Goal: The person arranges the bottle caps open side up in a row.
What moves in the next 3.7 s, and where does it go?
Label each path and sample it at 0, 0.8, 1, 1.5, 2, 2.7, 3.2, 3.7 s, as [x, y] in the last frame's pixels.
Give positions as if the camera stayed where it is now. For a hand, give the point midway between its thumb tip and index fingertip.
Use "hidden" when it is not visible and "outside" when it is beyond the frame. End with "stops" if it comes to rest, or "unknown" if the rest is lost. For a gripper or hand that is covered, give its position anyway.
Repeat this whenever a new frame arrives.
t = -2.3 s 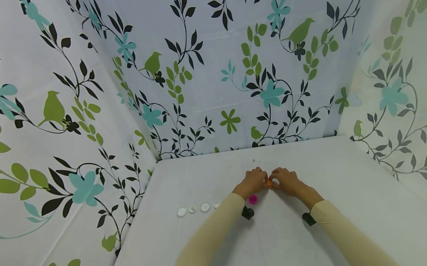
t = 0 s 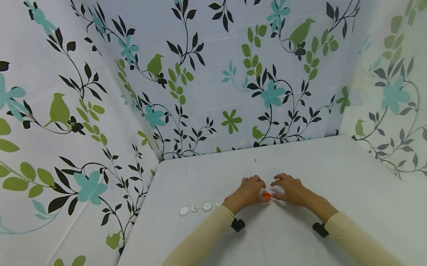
white bottle cap: hidden [284, 179] [286, 180] [285, 180] [277, 177] [277, 185] [278, 190] [279, 194]
left hand: [264, 194] [278, 180] [279, 182] [279, 182] [277, 180] [276, 189] [274, 192] [275, 194]
right hand: [267, 191] [282, 181] [281, 182] [281, 182] [279, 180] [274, 186] [276, 190] [277, 193]

